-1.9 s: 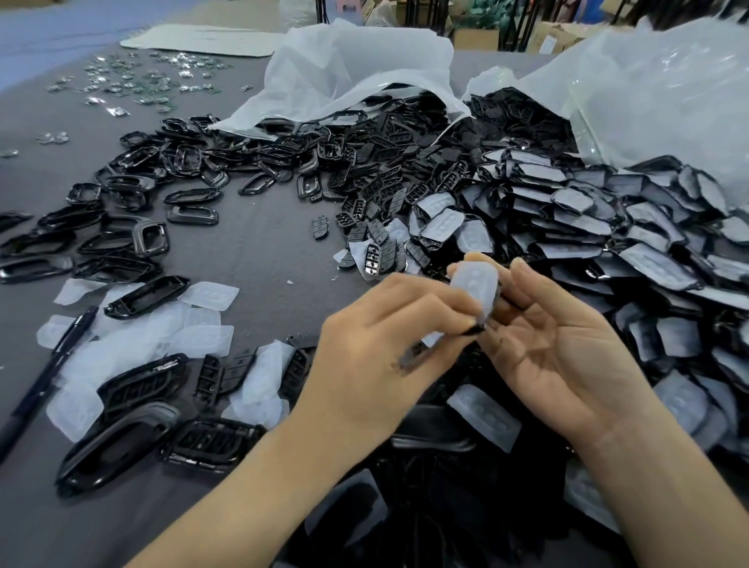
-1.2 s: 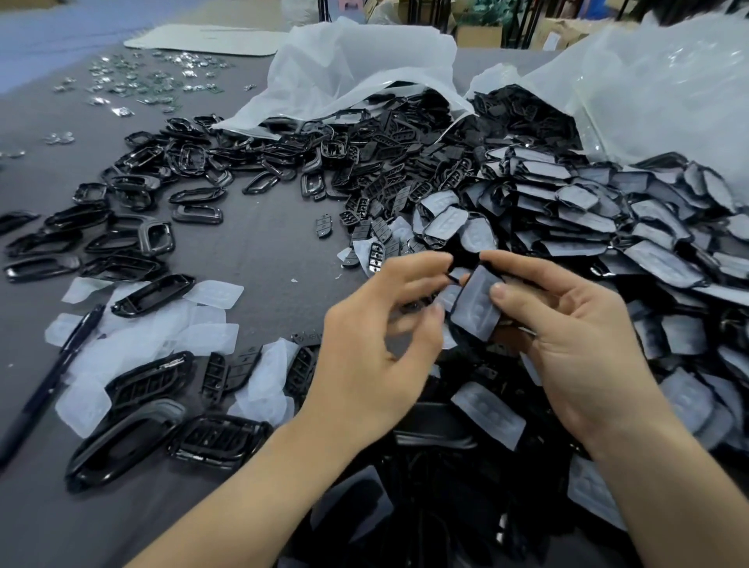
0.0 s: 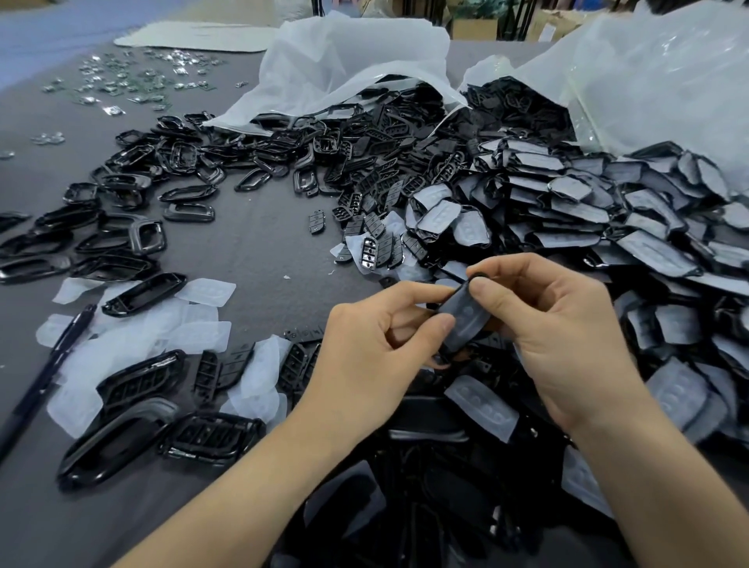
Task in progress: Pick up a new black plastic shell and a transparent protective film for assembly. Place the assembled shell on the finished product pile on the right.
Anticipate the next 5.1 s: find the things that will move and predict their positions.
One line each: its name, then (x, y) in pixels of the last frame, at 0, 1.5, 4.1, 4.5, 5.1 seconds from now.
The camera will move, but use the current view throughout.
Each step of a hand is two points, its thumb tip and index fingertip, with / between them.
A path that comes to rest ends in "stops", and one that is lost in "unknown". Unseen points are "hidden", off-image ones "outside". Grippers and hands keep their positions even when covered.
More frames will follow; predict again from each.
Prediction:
black key shell with buttons: (461, 319) (446, 313) hidden hidden hidden
translucent protective film: (463, 315) (447, 309) hidden hidden hidden
glossy black shell frame: (188, 212) (188, 212) (161, 204) (136, 252) (378, 185)
left hand: (453, 317)/(470, 293) (440, 312)/(445, 298) unknown
right hand: (465, 281)/(463, 278) (461, 285)/(461, 291) (182, 222)/(213, 230) (178, 306)/(192, 278) (358, 242)/(391, 259)

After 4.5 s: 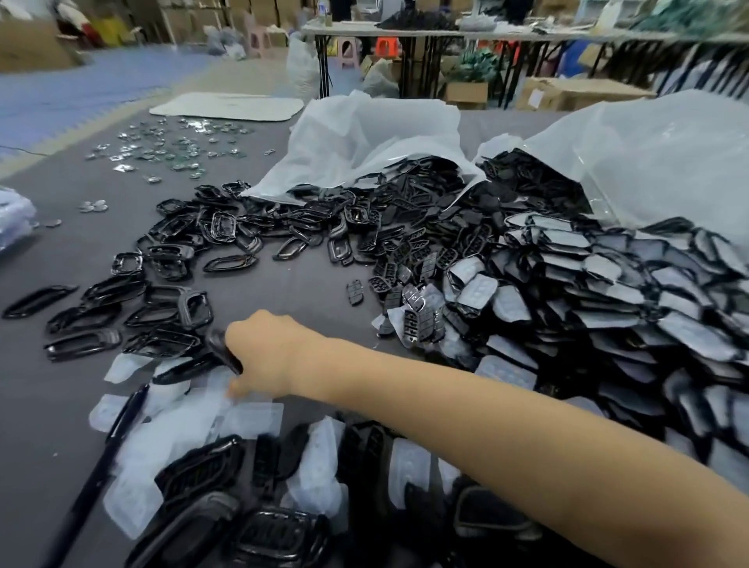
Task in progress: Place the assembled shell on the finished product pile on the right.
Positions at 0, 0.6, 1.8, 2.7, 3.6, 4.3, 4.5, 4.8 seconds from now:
glossy black shell frame: (224, 350) (500, 328) (478, 351) (432, 339) (440, 350) (454, 384) (459, 393) (477, 400)
translucent protective film: hidden (438, 344) (486, 394) (551, 360) (472, 412) hidden hidden hidden
black button insert: hidden hidden hidden hidden (425, 404) (473, 363) (469, 376) (471, 364)
right hand: (229, 382)/(250, 357) (418, 327)/(453, 347) (477, 383)/(493, 340) (542, 349)/(547, 346) (428, 403)/(437, 414) (478, 374)/(480, 386) (471, 376)/(471, 394) (496, 371)/(476, 360)

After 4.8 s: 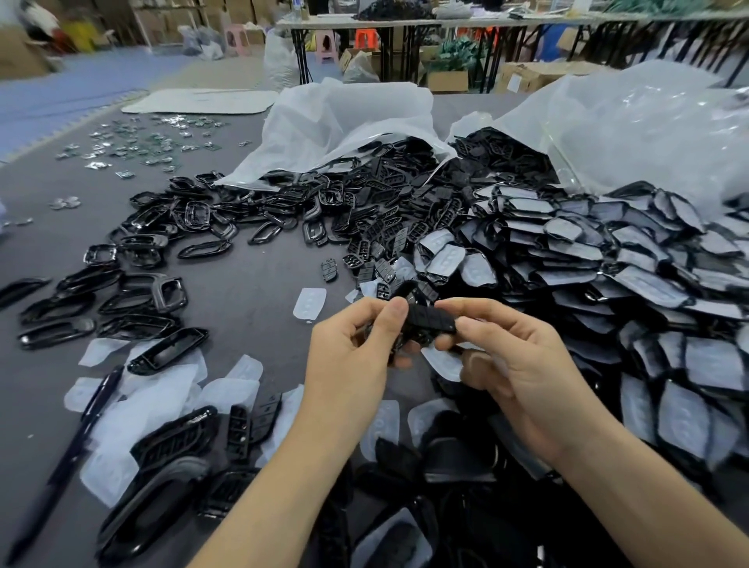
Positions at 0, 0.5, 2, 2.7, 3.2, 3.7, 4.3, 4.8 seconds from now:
glossy black shell frame: (400, 316) (393, 320) (421, 314) (444, 337) (459, 350) (459, 338) (449, 326) (450, 337)
translucent protective film: hidden hidden (539, 320) (514, 331) hidden hidden hidden hidden
black button insert: (429, 319) (431, 318) (453, 306) (454, 333) hidden hidden (450, 329) (450, 339)
left hand: (402, 296)/(424, 324) (410, 298)/(427, 325) (390, 327)/(412, 294) (424, 332)/(452, 319) (444, 350)/(463, 332) (440, 341)/(456, 326) (431, 332)/(437, 318) (442, 345)/(439, 345)
right hand: (454, 324)/(434, 314) (463, 321)/(448, 314) (472, 311)/(469, 295) (459, 318)/(460, 317) (458, 338)/(457, 337) (451, 332)/(453, 316) (457, 325)/(464, 326) (457, 329)/(467, 340)

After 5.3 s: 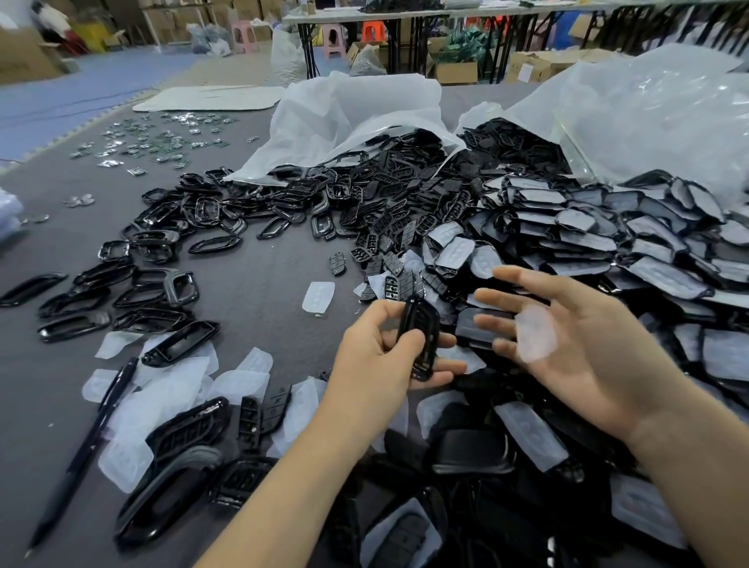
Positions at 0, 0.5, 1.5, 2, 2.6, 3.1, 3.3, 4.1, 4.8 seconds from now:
glossy black shell frame: (419, 337) (459, 358) (411, 318) (443, 327) (448, 331) (462, 362) (459, 354) (453, 337) (451, 334)
translucent protective film: (535, 333) (513, 317) (467, 350) (457, 338) (464, 333) (474, 361) (469, 353) (456, 337) (454, 334)
black button insert: (420, 337) (460, 358) (412, 318) hidden hidden hidden hidden hidden hidden
left hand: (417, 329)/(430, 318) (461, 351)/(474, 338) (411, 315)/(426, 291) (458, 323)/(468, 279) (449, 328)/(466, 285) (464, 345)/(491, 297) (470, 327)/(489, 293) (447, 315)/(467, 308) (441, 326)/(463, 307)
right hand: (512, 286)/(479, 270) (494, 296)/(486, 241) (471, 317)/(472, 314) (466, 309)/(471, 309) (465, 305)/(486, 301) (471, 345)/(470, 305) (466, 338)/(473, 314) (466, 321)/(461, 315) (468, 322)/(462, 311)

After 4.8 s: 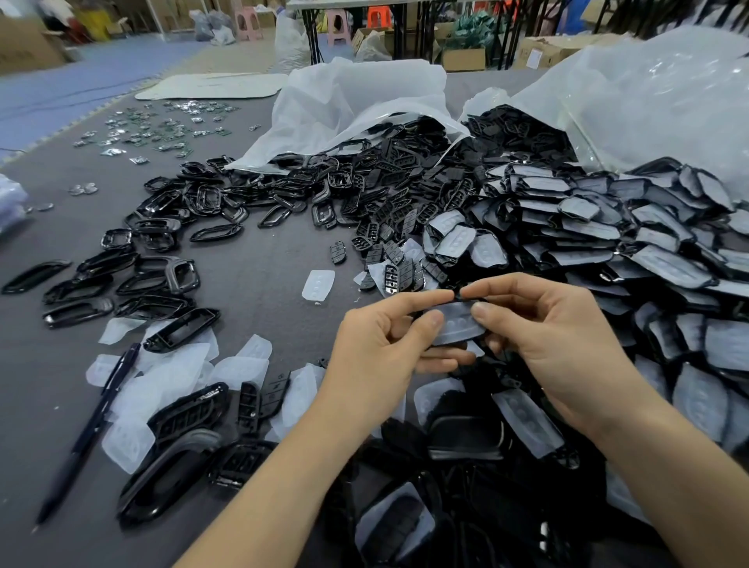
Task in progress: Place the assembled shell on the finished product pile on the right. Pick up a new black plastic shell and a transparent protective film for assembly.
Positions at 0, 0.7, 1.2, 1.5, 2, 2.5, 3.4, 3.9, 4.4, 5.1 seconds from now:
glossy black shell frame: (449, 322) (444, 327) (445, 327) (444, 323) (450, 316) (454, 308) (442, 308) hidden hidden hidden
left hand: (439, 314)/(461, 294) (421, 314)/(441, 315) (440, 299)/(442, 314) (437, 315)/(447, 306) (461, 324)/(456, 263) (445, 319)/(462, 296) (414, 303)/(441, 307) unknown
right hand: (466, 310)/(460, 299) (457, 313)/(449, 304) (457, 311)/(451, 303) (464, 306)/(455, 295) (471, 301)/(462, 292) (489, 291)/(478, 294) (472, 306)/(461, 299) unknown

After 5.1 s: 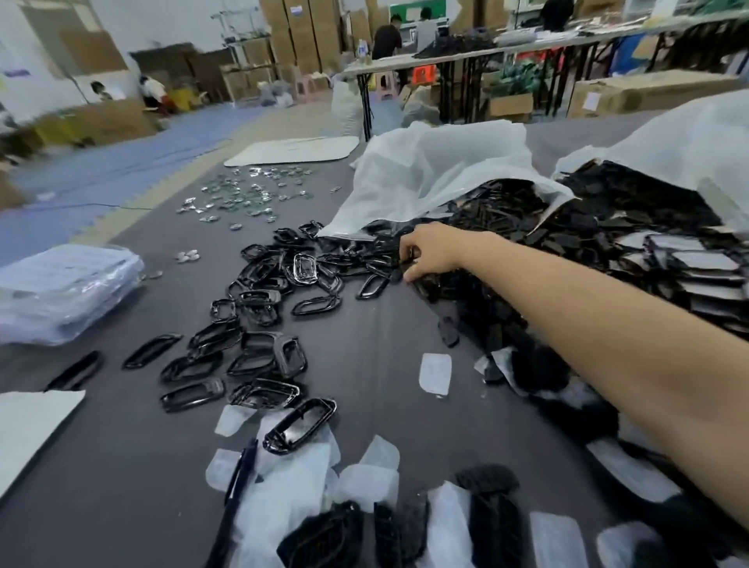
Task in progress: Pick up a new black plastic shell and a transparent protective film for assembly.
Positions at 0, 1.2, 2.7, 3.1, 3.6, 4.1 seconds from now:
glossy black shell frame: hidden hidden (630, 455) (623, 426) (622, 417) (596, 420)
black button insert: hidden hidden (683, 424) (705, 401) (704, 401) (707, 418)

